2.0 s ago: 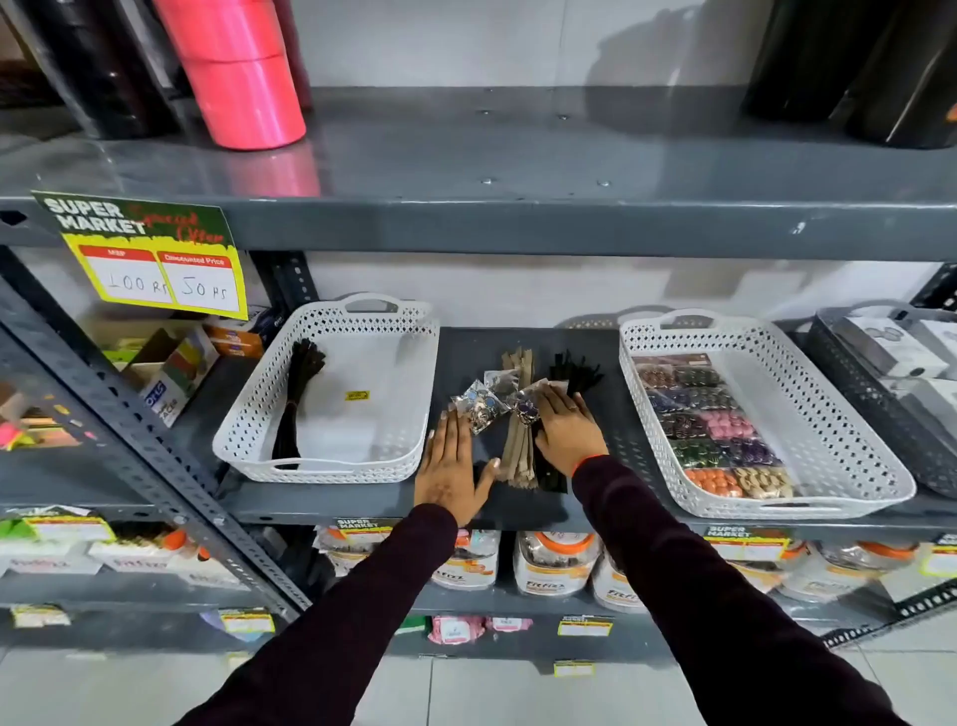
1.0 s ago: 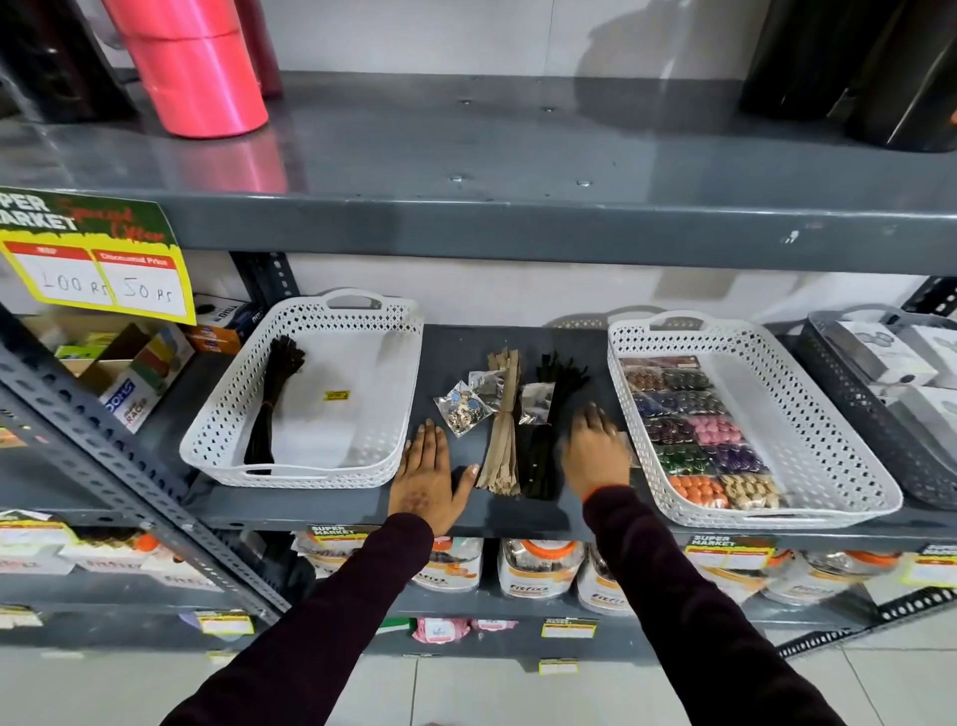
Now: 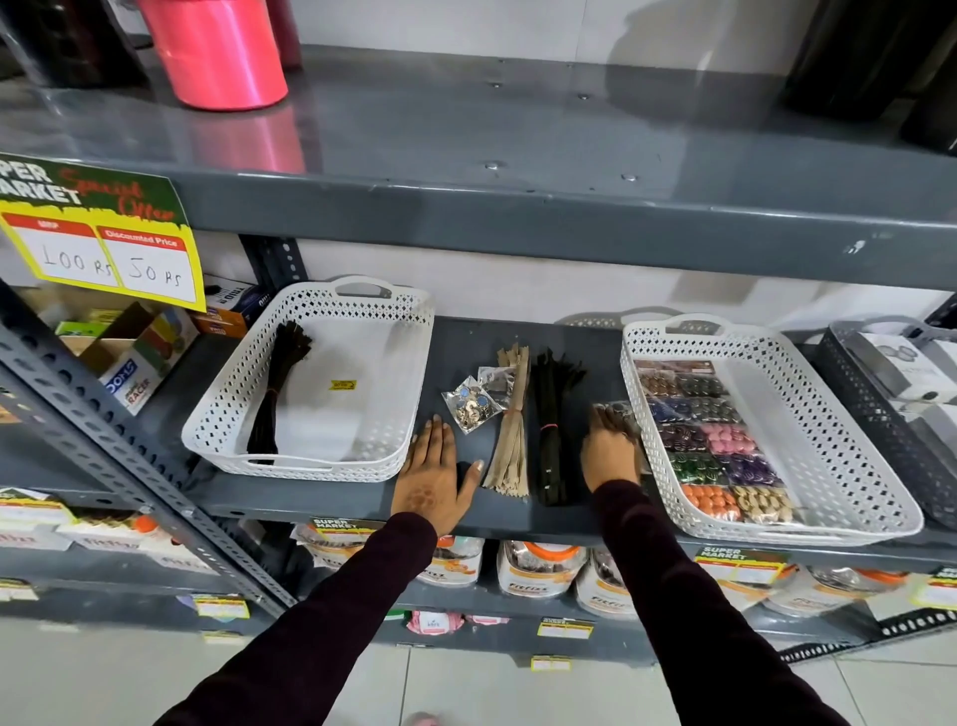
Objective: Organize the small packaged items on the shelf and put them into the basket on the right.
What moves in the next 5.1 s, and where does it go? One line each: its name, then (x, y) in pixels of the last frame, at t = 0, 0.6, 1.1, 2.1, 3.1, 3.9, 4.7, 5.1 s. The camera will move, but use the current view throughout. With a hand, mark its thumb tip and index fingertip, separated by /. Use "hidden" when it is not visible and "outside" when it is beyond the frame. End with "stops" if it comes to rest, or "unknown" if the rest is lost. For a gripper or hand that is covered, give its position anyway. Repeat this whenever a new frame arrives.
small clear packet of metallic beads: (471, 404) (461, 402) (554, 356) (588, 389) stops
small clear packet of metallic beads: (496, 382) (496, 382) (496, 382) (483, 387) (589, 419) (589, 419) (688, 415) (710, 498)
black bundle with red band: (550, 425) (550, 425) (550, 425) (550, 425) (550, 421) (495, 412) stops
left hand: (477, 453)/(440, 439) (480, 463)/(441, 422) (478, 456)/(442, 435) (482, 461)/(441, 419) (456, 487)/(435, 454) (466, 479)/(439, 447) (579, 476)/(547, 437) (574, 474)/(538, 439)
right hand: (599, 436)/(598, 404) (486, 406)/(459, 386) (578, 401)/(562, 365) (485, 389)/(496, 355) (543, 440)/(559, 415) (531, 423)/(546, 399) (709, 438)/(691, 423) (727, 487)/(700, 469)

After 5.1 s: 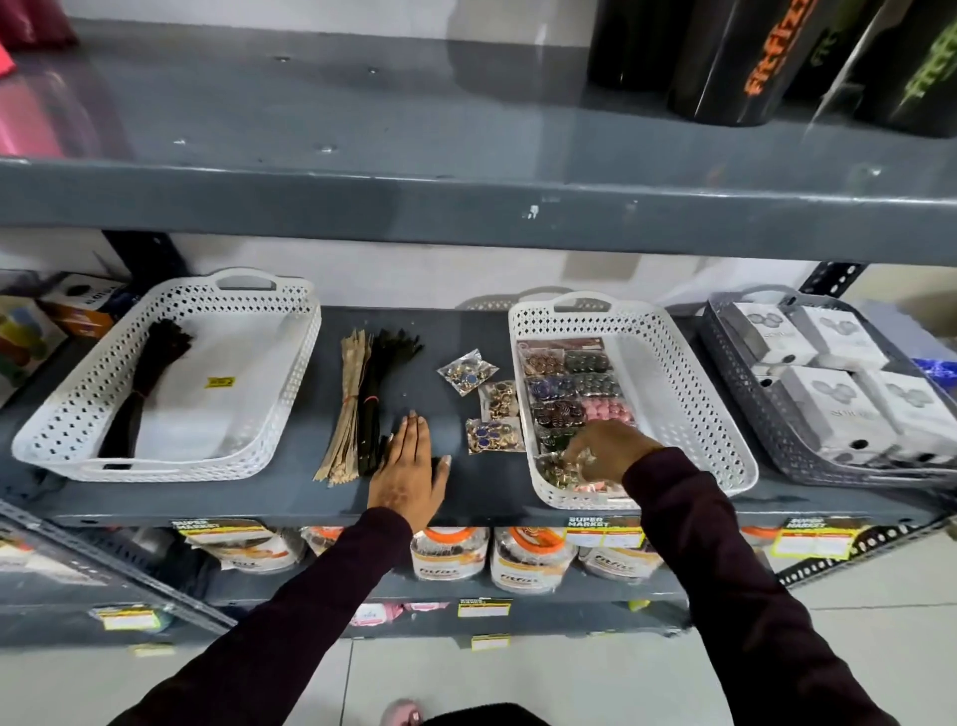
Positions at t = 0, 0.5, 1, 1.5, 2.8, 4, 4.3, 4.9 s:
small clear packet of metallic beads: (468, 371) (468, 371) (468, 371) (468, 371) (468, 371) (468, 371) (468, 371) (478, 400)
small clear packet of gold beads: (499, 398) (499, 398) (499, 398) (499, 398) (486, 403) (561, 425) (561, 430) (563, 439)
small clear packet of blue and gold beads: (495, 436) (481, 435) (491, 438) (558, 395) (627, 472) stops
right hand: (584, 459)/(565, 443) (501, 424)/(494, 415) (482, 469)/(484, 457) (584, 415)/(569, 407) (476, 425)/(479, 404) (563, 436)/(556, 432) (514, 389)/(496, 379) (478, 416)/(476, 397)

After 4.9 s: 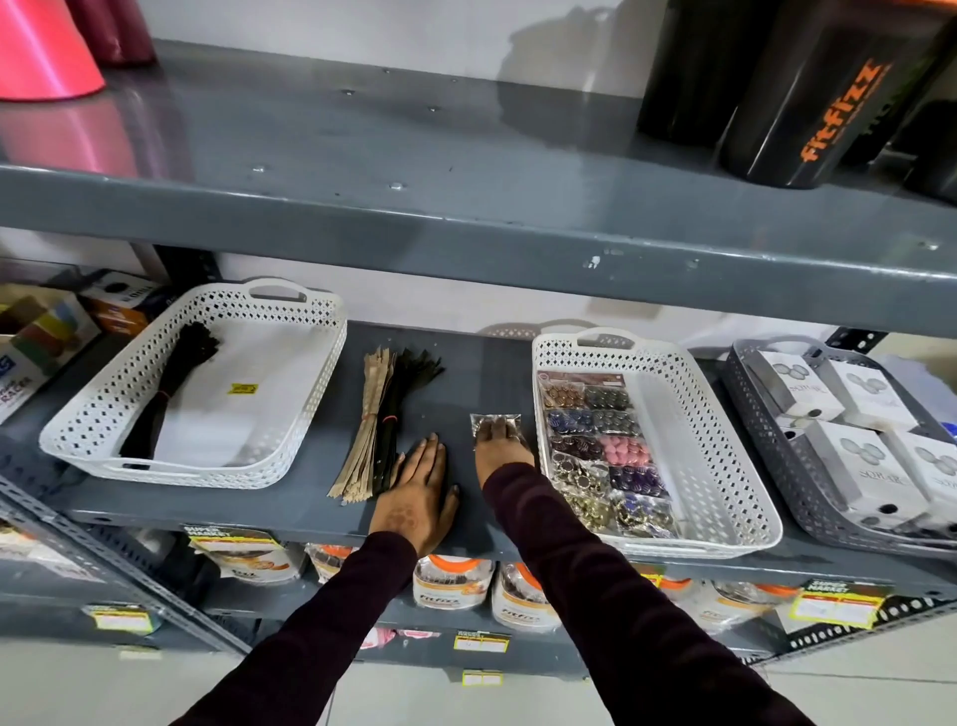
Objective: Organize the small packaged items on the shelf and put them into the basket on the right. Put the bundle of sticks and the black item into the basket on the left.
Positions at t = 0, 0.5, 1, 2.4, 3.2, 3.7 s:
small clear packet of metallic beads: (496, 428) (552, 411) (584, 472) hidden hidden hidden
bundle of beige sticks: (366, 424) (366, 424) (366, 424) (366, 424) (366, 424) (347, 421)
black bundle with red band: (390, 419) (390, 419) (390, 419) (385, 386) (195, 400) (195, 400)
left hand: (453, 484)/(435, 446) (452, 486)/(436, 449) (454, 486)/(436, 450) (137, 437)/(138, 432) (136, 440)/(139, 436) (137, 441)/(137, 441)
right hand: (496, 445)/(495, 424) (588, 438)/(579, 440) (640, 479)/(624, 459) (381, 376)/(397, 372) (252, 364)/(276, 359) (358, 383)/(378, 375)

